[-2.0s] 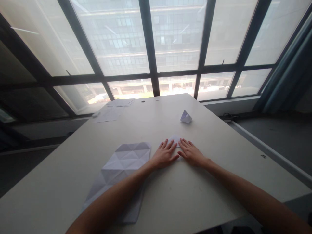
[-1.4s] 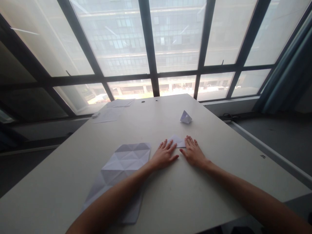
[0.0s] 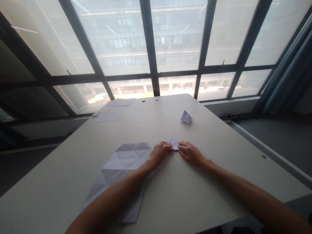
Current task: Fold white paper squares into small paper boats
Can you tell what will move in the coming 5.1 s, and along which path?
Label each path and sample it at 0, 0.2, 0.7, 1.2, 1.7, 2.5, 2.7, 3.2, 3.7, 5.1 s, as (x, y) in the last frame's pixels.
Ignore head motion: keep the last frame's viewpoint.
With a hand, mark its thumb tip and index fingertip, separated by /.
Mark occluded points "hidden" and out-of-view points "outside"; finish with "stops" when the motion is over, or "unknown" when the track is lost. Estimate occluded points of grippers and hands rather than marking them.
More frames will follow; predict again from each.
white folded paper square: (175, 145) (174, 145) (178, 144) (177, 144) (178, 144) (178, 152) (178, 155) (175, 149) (177, 146) (177, 147)
left hand: (174, 150)/(172, 151) (170, 149)/(174, 147) (170, 147)/(173, 144) (169, 141)/(170, 137) (171, 143)/(173, 137) (174, 144)/(176, 141) (174, 143)/(175, 145) (167, 138)/(171, 140) (173, 144)/(175, 142) (178, 151)/(177, 151)
right hand: (181, 153)/(176, 148) (180, 153)/(176, 147) (184, 145)/(184, 133) (184, 143)/(185, 134) (187, 141)/(182, 138) (186, 145)/(183, 147) (185, 147)/(181, 146) (184, 148)/(182, 135) (184, 146)/(182, 135) (182, 153)/(182, 134)

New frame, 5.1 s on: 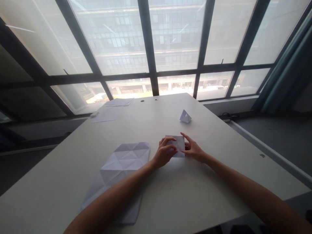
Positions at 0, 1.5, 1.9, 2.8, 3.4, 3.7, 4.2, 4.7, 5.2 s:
white folded paper square: (176, 146) (179, 141) (180, 154) (179, 165) (180, 166) (179, 164) (179, 160) stops
left hand: (177, 150)/(177, 151) (167, 139)/(173, 145) (175, 147)/(176, 143) (177, 150)/(177, 152) (178, 151)/(179, 149) (179, 152)/(177, 139) (177, 150)/(177, 150) (176, 145)/(174, 151) (178, 151)/(171, 156)
right hand: (181, 152)/(181, 133) (183, 144)/(184, 143) (184, 147)/(182, 147) (178, 151)/(180, 146) (179, 151)/(177, 147) (180, 146)/(176, 143) (180, 149)/(179, 144) (183, 142)/(183, 147) (179, 150)/(182, 152)

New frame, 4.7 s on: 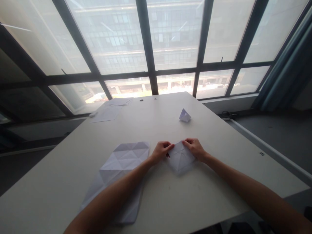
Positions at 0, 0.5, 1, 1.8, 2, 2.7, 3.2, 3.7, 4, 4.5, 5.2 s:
white folded paper square: (180, 157) (180, 159) (178, 157) (177, 143) (175, 143) (176, 149) stops
left hand: (175, 145)/(174, 150) (177, 150)/(171, 155) (176, 147)/(172, 153) (171, 143)/(172, 142) (169, 143)/(172, 144) (177, 154)/(177, 142) (179, 157)/(177, 141) (177, 156)/(175, 140) (176, 156)/(176, 142) (172, 148)/(175, 142) (175, 154)/(175, 141)
right hand: (182, 141)/(183, 146) (178, 149)/(181, 151) (179, 147)/(182, 151) (182, 146)/(178, 144) (181, 147)/(175, 146) (180, 151)/(175, 142) (179, 152)/(174, 144) (177, 155)/(173, 143) (178, 153)/(174, 142) (180, 150)/(178, 140) (178, 154)/(173, 143)

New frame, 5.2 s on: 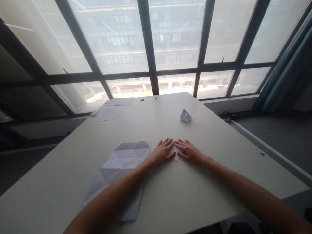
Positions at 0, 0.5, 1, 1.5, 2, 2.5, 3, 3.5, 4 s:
left hand: (176, 154)/(176, 141) (177, 161)/(180, 148) (174, 149)/(176, 150) (172, 145)/(174, 142) (173, 150)/(180, 146) (179, 158)/(181, 144) (176, 154)/(176, 142) (175, 152)/(173, 140) (175, 152)/(173, 140)
right hand: (178, 154)/(174, 143) (180, 153)/(174, 144) (181, 150)/(176, 148) (183, 144)/(180, 141) (184, 145)/(181, 141) (177, 156)/(176, 141) (179, 151)/(178, 140) stops

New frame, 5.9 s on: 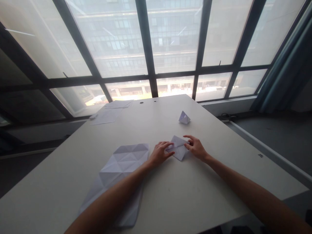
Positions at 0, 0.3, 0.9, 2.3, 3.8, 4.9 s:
white folded paper square: (178, 148) (178, 144) (177, 144) (179, 157) stops
left hand: (174, 153)/(174, 144) (171, 147)/(171, 139) (171, 147)/(170, 140) (177, 154)/(171, 159) stops
right hand: (184, 144)/(183, 138) (185, 141)/(184, 135) (183, 144)/(182, 137) (181, 144)/(185, 154) (183, 144)/(184, 150) (178, 149)/(179, 153)

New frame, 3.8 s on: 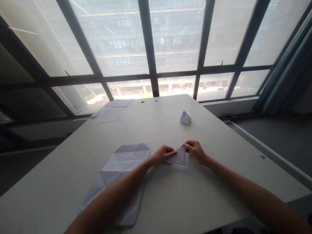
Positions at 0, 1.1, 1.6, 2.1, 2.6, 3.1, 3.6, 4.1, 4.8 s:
white folded paper square: (179, 157) (177, 157) (174, 149) (174, 147) (180, 139) (180, 138) (170, 144) (173, 145) (175, 147)
left hand: (178, 153)/(173, 159) (178, 155)/(172, 159) (174, 147)/(173, 151) (173, 145)/(173, 151) (175, 147)/(173, 157) (168, 140)/(169, 149) (168, 141)/(173, 141) (171, 143)/(175, 142) (174, 145)/(177, 144)
right hand: (183, 144)/(185, 150) (179, 149)/(180, 153) (178, 150)/(183, 157) (180, 148)/(184, 155) (184, 141)/(187, 148) (184, 141)/(186, 147) (175, 145)/(178, 151) (173, 145)/(174, 140) (173, 144)/(172, 145)

